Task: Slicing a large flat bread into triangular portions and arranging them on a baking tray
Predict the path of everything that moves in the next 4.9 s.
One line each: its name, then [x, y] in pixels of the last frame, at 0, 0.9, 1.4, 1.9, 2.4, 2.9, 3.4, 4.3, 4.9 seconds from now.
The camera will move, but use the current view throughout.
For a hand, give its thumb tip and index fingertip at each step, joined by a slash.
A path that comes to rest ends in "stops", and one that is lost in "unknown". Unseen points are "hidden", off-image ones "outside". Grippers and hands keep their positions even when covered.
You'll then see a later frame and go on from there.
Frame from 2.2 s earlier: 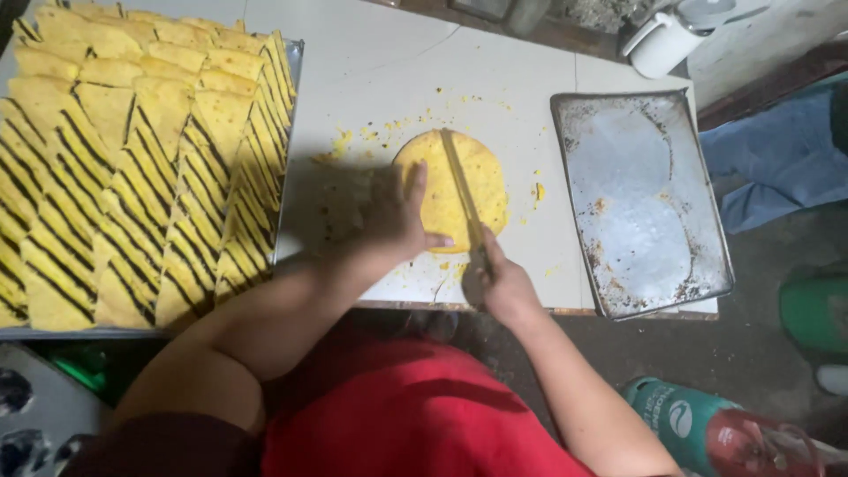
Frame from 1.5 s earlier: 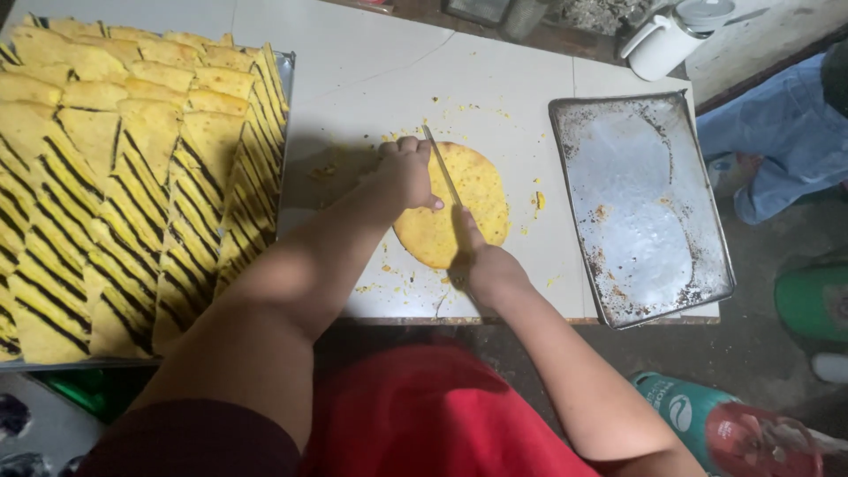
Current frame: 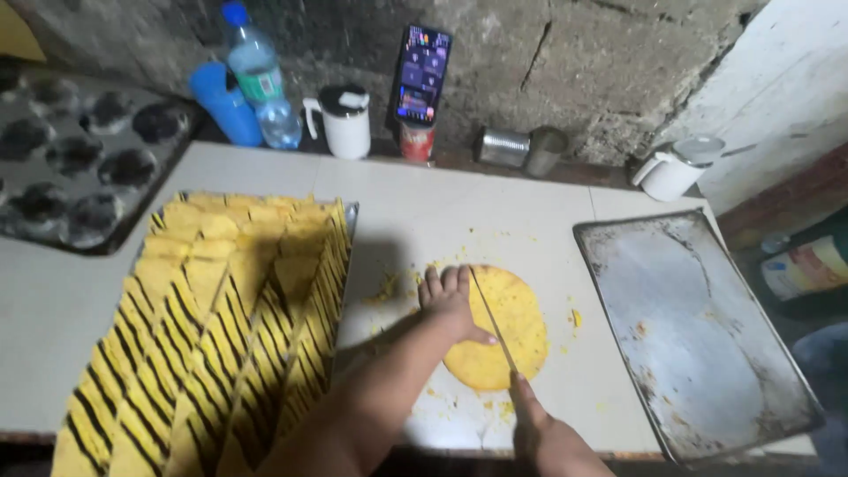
long bread knife: [502, 342] [499, 354] [505, 344] [514, 363] [542, 332] [528, 342] [503, 325] [495, 315] [548, 424]
yellow flatbread: [490, 327] [485, 334] [491, 320] [496, 327] [478, 333] [470, 331] [470, 335] [474, 337] [471, 349]
left hand: [497, 343]/[462, 263] [491, 348]/[456, 270] [498, 337]/[462, 261] [499, 341]/[466, 263] [503, 338]/[449, 285] [464, 359]/[454, 290] [487, 321]/[468, 280] [489, 319]/[467, 281] [488, 327]/[458, 282]
right hand: [533, 446]/[521, 374] [535, 474]/[525, 396] [559, 451]/[520, 379] outside/[547, 429] [580, 418]/[565, 359] [562, 432]/[549, 376] [532, 411]/[526, 358] [519, 385]/[513, 341] outside/[571, 441]

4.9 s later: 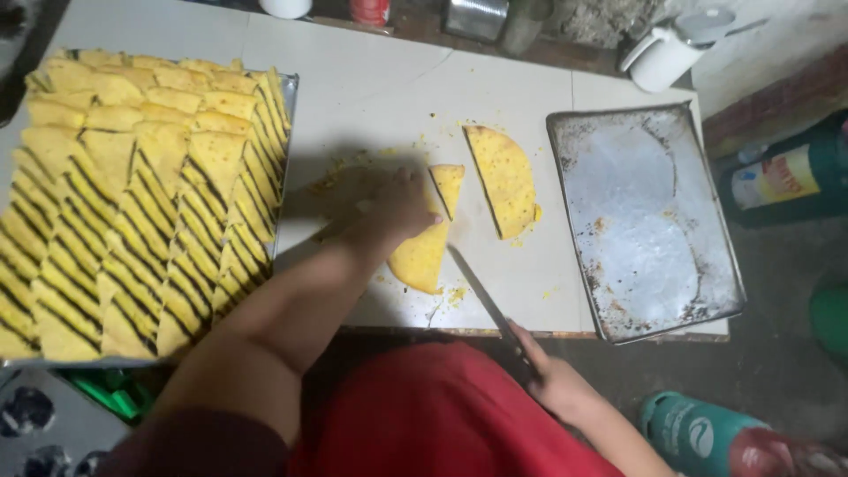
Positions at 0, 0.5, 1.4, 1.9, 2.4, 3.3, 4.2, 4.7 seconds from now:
long bread knife: [490, 307] [589, 317] [516, 289] [533, 303] [547, 314] [529, 304] [421, 251] [415, 239]
yellow flatbread: [421, 238] [418, 253] [418, 253] [418, 253] [418, 253] [415, 232] [425, 222] [426, 220]
yellow bread wedge: [448, 187] [460, 202] [34, 105] [23, 146] hidden hidden hidden hidden
left hand: [442, 217]/[415, 170] [468, 181]/[457, 164] [53, 134]/[14, 74] [30, 180]/[13, 128] [42, 158]/[46, 147] [378, 287]/[398, 217] [418, 239]/[397, 198] [416, 239]/[396, 201]
right hand: [535, 383]/[509, 322] [586, 398]/[603, 348] [540, 370]/[542, 319] unknown

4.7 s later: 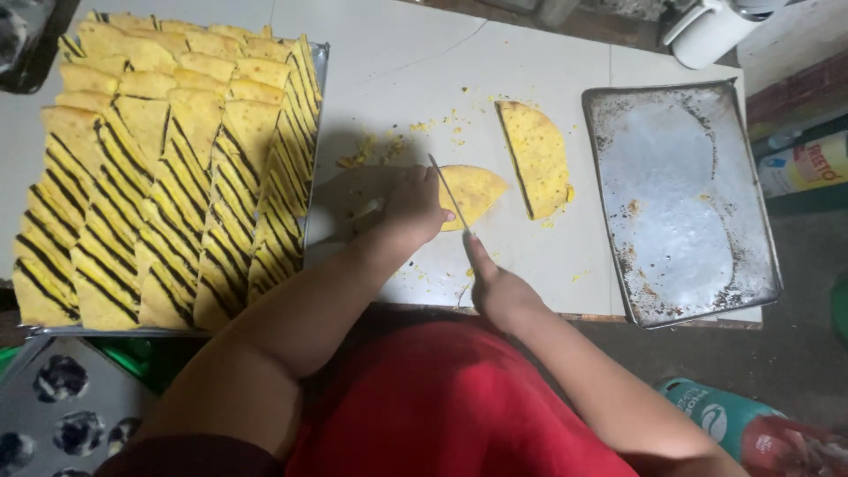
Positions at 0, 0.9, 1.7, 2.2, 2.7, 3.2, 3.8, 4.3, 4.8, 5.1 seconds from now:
long bread knife: [457, 212] [531, 237] [421, 201] [424, 204] [433, 211] [473, 284] [562, 217] [562, 226] stops
yellow flatbread: [457, 196] [420, 189] [421, 187] [423, 188] [429, 189] [430, 196] hidden hidden hidden hidden
yellow bread wedge: hidden hidden hidden hidden hidden hidden [415, 233] [115, 76] [145, 122] hidden
left hand: [451, 214]/[431, 175] [410, 206]/[397, 152] [420, 196]/[402, 173] [420, 194]/[404, 177] [424, 197]/[408, 179] [420, 197]/[404, 181] [427, 218]/[407, 197] [149, 107]/[111, 48] [130, 140]/[149, 99] [200, 129]/[194, 81]
right hand: [481, 286]/[472, 238] [540, 326]/[547, 274] [470, 293]/[448, 238] [472, 290]/[449, 236] [476, 305]/[457, 255] [519, 382]/[501, 316] [548, 292]/[570, 248] stops

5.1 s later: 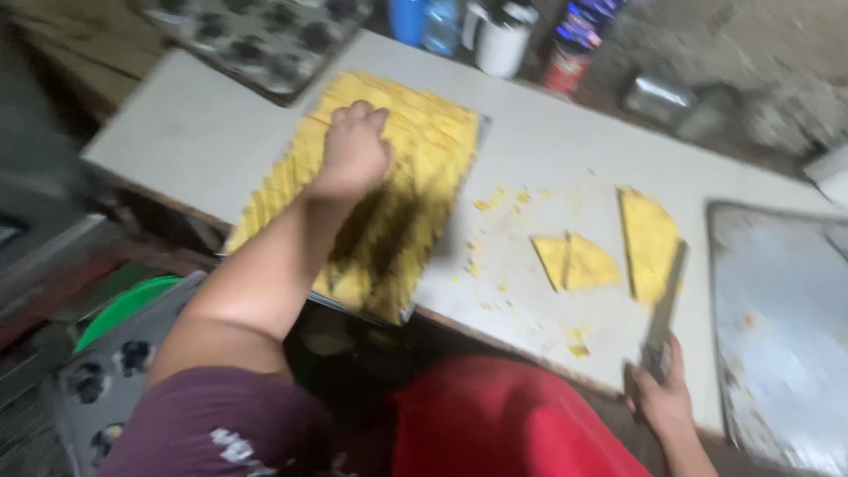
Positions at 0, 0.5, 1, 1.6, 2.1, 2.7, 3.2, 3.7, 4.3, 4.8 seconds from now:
long bread knife: [664, 310] [662, 302] [663, 307] [662, 307] [653, 308] [591, 306] [587, 265] [590, 300] [682, 317] [670, 305]
yellow bread wedge: [551, 258] [544, 260] [487, 191] [392, 146] hidden hidden hidden hidden hidden hidden
yellow bread wedge: [588, 262] [588, 262] [588, 262] [588, 262] [588, 262] [581, 272] [581, 269] [579, 270] [560, 300] [442, 136]
left hand: [386, 150]/[393, 118] [535, 268]/[536, 250] [470, 201]/[481, 180] [387, 159]/[397, 138] [560, 235]/[580, 207] [569, 275]/[574, 247] [572, 275]/[569, 249] [563, 276]/[562, 252] [583, 285]/[561, 253] [436, 159]/[442, 116]
right hand: [631, 364]/[663, 330] [634, 366]/[665, 335] [636, 370]/[671, 334] [637, 368]/[672, 333] [630, 376]/[659, 344] [600, 392]/[604, 349] [590, 359]/[591, 309] [596, 391]/[594, 341] [652, 375]/[678, 333] [640, 368]/[674, 334]

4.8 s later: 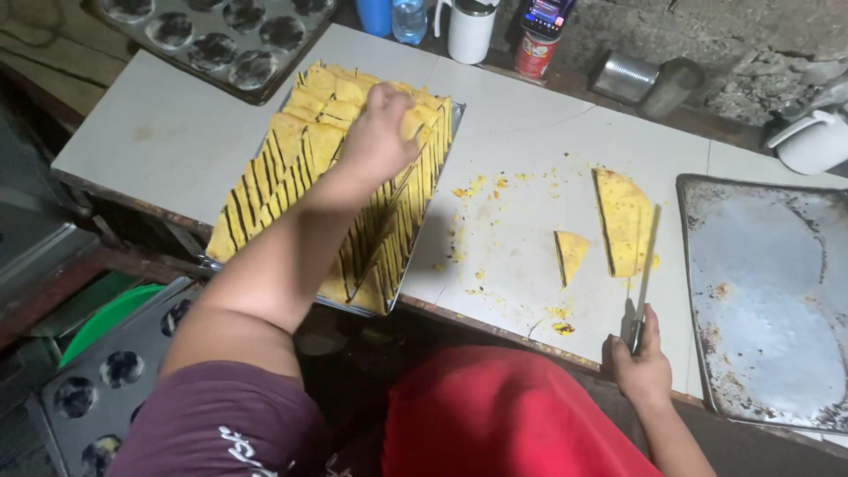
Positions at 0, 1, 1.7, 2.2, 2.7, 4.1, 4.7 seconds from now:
long bread knife: [645, 278] [640, 277] [635, 275] [637, 275] [635, 280] [625, 274] [612, 259]
yellow flatbread half: [624, 221] [624, 221] [624, 221] [624, 221] [624, 221] [574, 253] [571, 256]
yellow bread wedge: [571, 253] [573, 256] [398, 155] [401, 149] hidden hidden hidden
left hand: [411, 145]/[415, 103] [584, 247]/[560, 211] [403, 168]/[398, 135] [394, 144]/[407, 130] [424, 142]/[436, 137] [573, 246]/[573, 213] [582, 241]/[590, 206]
right hand: [619, 340]/[651, 306] [618, 343]/[643, 317] [613, 340]/[636, 313] [616, 341]/[641, 313] [615, 338]/[639, 314] [618, 343]/[629, 306] [615, 334]/[619, 296]

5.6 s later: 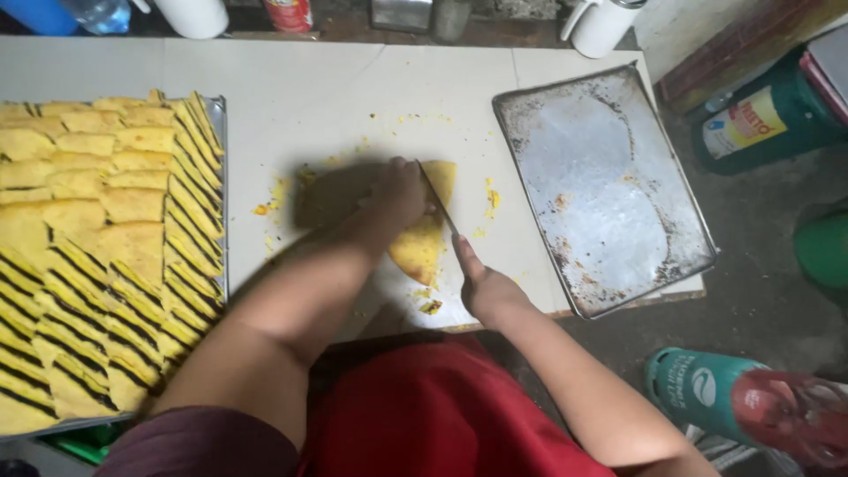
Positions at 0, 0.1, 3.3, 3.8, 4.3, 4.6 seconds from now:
long bread knife: [445, 216] [452, 228] hidden [484, 245] [500, 254] [506, 247]
yellow flatbread half: [421, 228] [422, 231] [415, 225] [415, 225] [415, 225] [429, 212]
left hand: [425, 201]/[414, 177] [424, 201]/[415, 178] [6, 231]/outside outside [196, 181]/[156, 148] [439, 279]/[432, 211]

